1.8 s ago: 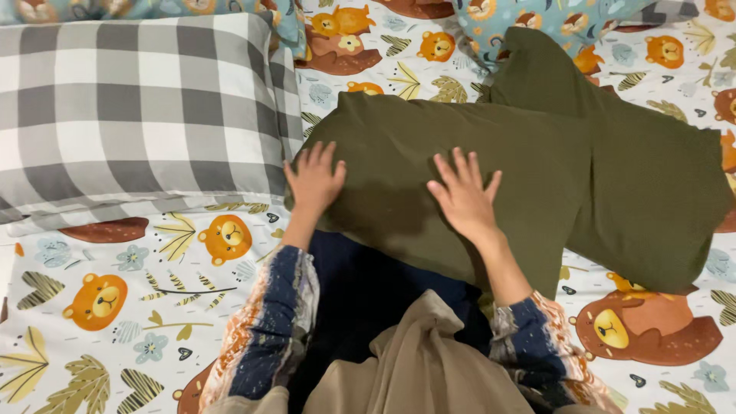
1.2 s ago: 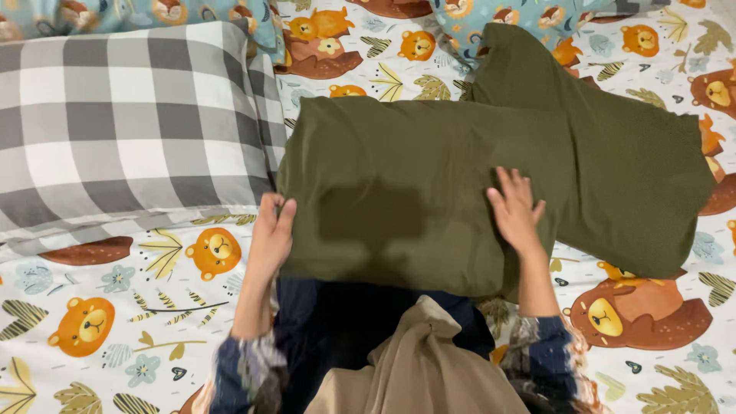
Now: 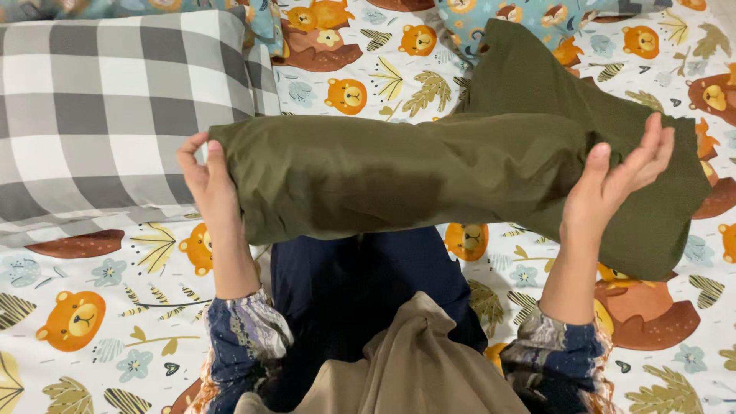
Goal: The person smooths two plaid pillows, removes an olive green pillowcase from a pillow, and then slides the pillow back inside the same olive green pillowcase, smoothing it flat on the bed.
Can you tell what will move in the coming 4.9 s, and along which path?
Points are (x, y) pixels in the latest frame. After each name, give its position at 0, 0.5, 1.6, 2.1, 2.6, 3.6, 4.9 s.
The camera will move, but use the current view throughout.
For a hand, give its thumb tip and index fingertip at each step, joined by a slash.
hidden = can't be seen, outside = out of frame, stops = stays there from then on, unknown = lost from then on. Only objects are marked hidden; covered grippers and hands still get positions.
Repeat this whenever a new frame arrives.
pillow in olive green pillowcase: (408, 173) (394, 165) (388, 181) (391, 188) (389, 190) (383, 194) (378, 158)
left hand: (212, 140)/(203, 130) (365, 145)/(362, 113) (339, 148)/(325, 121) (320, 154)/(308, 126) (322, 133)/(307, 107) (276, 153)/(241, 157) (231, 183)/(239, 170)
right hand: (604, 148)/(652, 126) (446, 150)/(461, 112) (446, 174)/(463, 142) (458, 180)/(476, 152) (447, 165)/(459, 137) (489, 149)/(515, 148) (513, 92)/(557, 44)

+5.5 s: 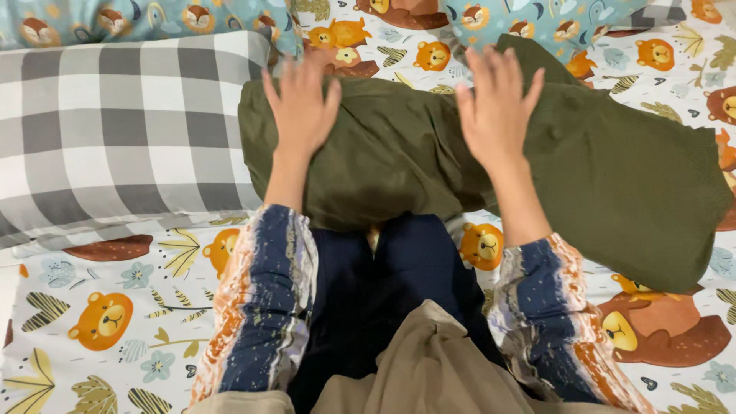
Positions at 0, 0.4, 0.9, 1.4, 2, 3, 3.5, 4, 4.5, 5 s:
pillow in olive green pillowcase: (397, 155) (400, 174) (389, 172) (320, 109) (351, 143) (361, 146) (363, 151) (369, 153) (399, 158) (402, 195)
left hand: (335, 82)/(320, 56) (335, 122)/(329, 127) (265, 167)/(235, 152) (162, 126)/(173, 101) (385, 226)/(392, 208) (389, 272)/(385, 272) (366, 241)/(366, 226) (265, 201)/(254, 211) (308, 231)/(305, 226) (369, 267)/(371, 252)
right hand: (462, 97)/(472, 68) (443, 118)/(450, 82) (416, 185)/(418, 162) (468, 7)/(465, 10) (380, 169)/(372, 148) (420, 223)/(421, 199) (438, 238)/(438, 226) (416, 245)/(423, 231) (510, 202)/(505, 184) (425, 216)/(428, 180)

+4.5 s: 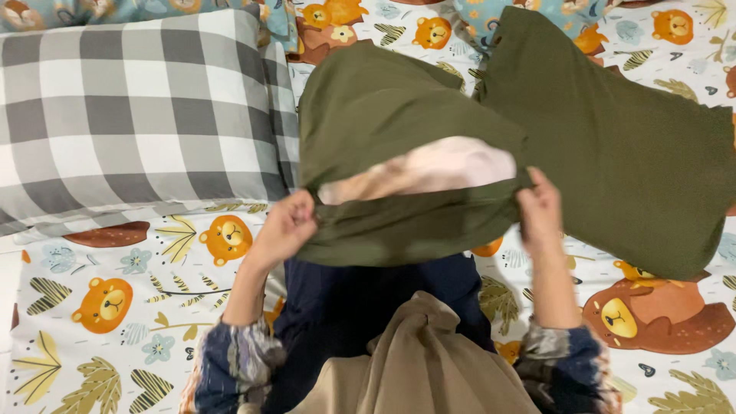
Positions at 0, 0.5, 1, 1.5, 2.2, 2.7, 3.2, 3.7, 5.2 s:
pillow in olive green pillowcase: (403, 149) (406, 189) (411, 200) (413, 202) (395, 75) (382, 196) (372, 228) (385, 231) (405, 128)
left hand: (310, 226)/(307, 221) (372, 263)/(374, 248) (385, 151)/(378, 128) (334, 161)/(332, 166) (304, 88)/(310, 79) (279, 117)/(311, 106) (263, 70)/(265, 41) (351, 175)/(351, 152) (323, 118)/(337, 110)
right hand: (518, 195)/(513, 176) (429, 210)/(432, 172) (438, 155)/(447, 120) (491, 157)/(488, 169) (494, 67)/(482, 57) (479, 105)/(477, 79) (442, 78)/(448, 38) (402, 87)/(404, 53) (464, 123)/(462, 109)

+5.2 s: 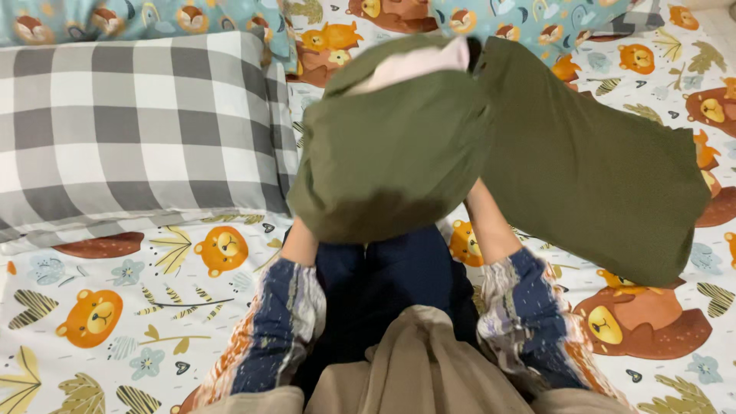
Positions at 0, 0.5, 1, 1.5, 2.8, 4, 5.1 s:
pillow in olive green pillowcase: (391, 144) (404, 218) (397, 224) (393, 223) (393, 77) (373, 181) (365, 179)
left hand: (313, 133)/(326, 126) (374, 177)/(375, 156) (383, 211)/(383, 186) (379, 208)/(380, 187) (216, 67)/(259, 44) (349, 187)/(341, 160) (324, 179)/(320, 163)
right hand: (446, 139)/(444, 126) (465, 125)/(468, 97) (455, 78)/(462, 54) (378, 90)/(383, 60) (565, 80)/(536, 60) (397, 164)/(406, 130) (359, 163)/(362, 132)

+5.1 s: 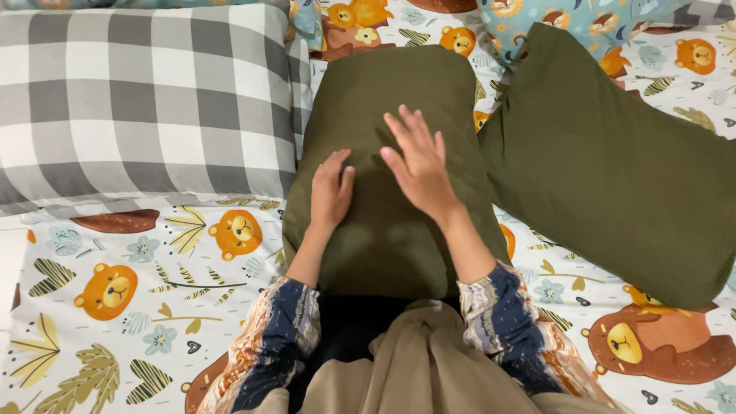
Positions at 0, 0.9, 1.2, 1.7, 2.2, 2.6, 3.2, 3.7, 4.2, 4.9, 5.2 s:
pillow in olive green pillowcase: (389, 173) (394, 172) (386, 171) (390, 171) (394, 227) (396, 216) (401, 218) (397, 236) (395, 230) (393, 224) (395, 221)
left hand: (346, 169)/(343, 151) (275, 175)/(273, 154) (333, 169)/(325, 139) (251, 188)/(246, 174) (271, 237)/(275, 217) (322, 193)/(315, 175) (332, 156)/(332, 148) (346, 153)/(329, 143) (289, 77)/(279, 69) (384, 135)/(378, 126) (377, 102)/(371, 93)
right hand: (386, 156)/(391, 123) (340, 217)/(338, 179) (420, 180)/(431, 152) (517, 192)/(523, 179) (507, 253)/(503, 216) (449, 189)/(455, 174) (465, 158)/(463, 150) (438, 145)/(447, 134) (495, 98)/(501, 86) (399, 134)/(403, 120) (408, 103)/(412, 87)

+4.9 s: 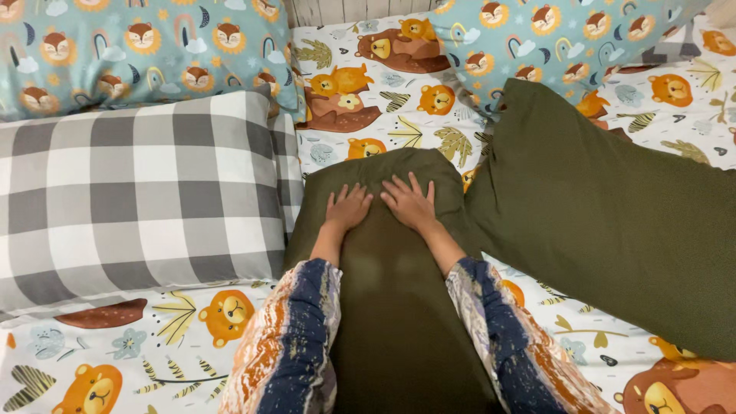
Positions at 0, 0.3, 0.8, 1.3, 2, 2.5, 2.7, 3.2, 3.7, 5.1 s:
pillow in olive green pillowcase: (389, 282) (389, 283) (390, 292) (385, 295) (386, 299) (379, 296) (380, 305) (374, 292) (374, 282) (379, 296)
left hand: (370, 192)/(363, 181) (359, 164)/(352, 154) (350, 201)/(349, 191) (349, 241)/(344, 221) (283, 248)/(283, 226) (320, 294)/(313, 265) (260, 303)/(253, 269) (270, 326)/(264, 295) (279, 329)/(274, 300) (269, 233)/(264, 206)
right hand: (384, 191)/(387, 175) (389, 165)/(391, 147) (383, 211)/(383, 190) (391, 257)/(389, 227) (450, 253)/(448, 223) (424, 312)/(425, 274) (479, 306)/(481, 260) (442, 320)/(447, 277) (452, 311)/(456, 273) (488, 223)/(497, 185)

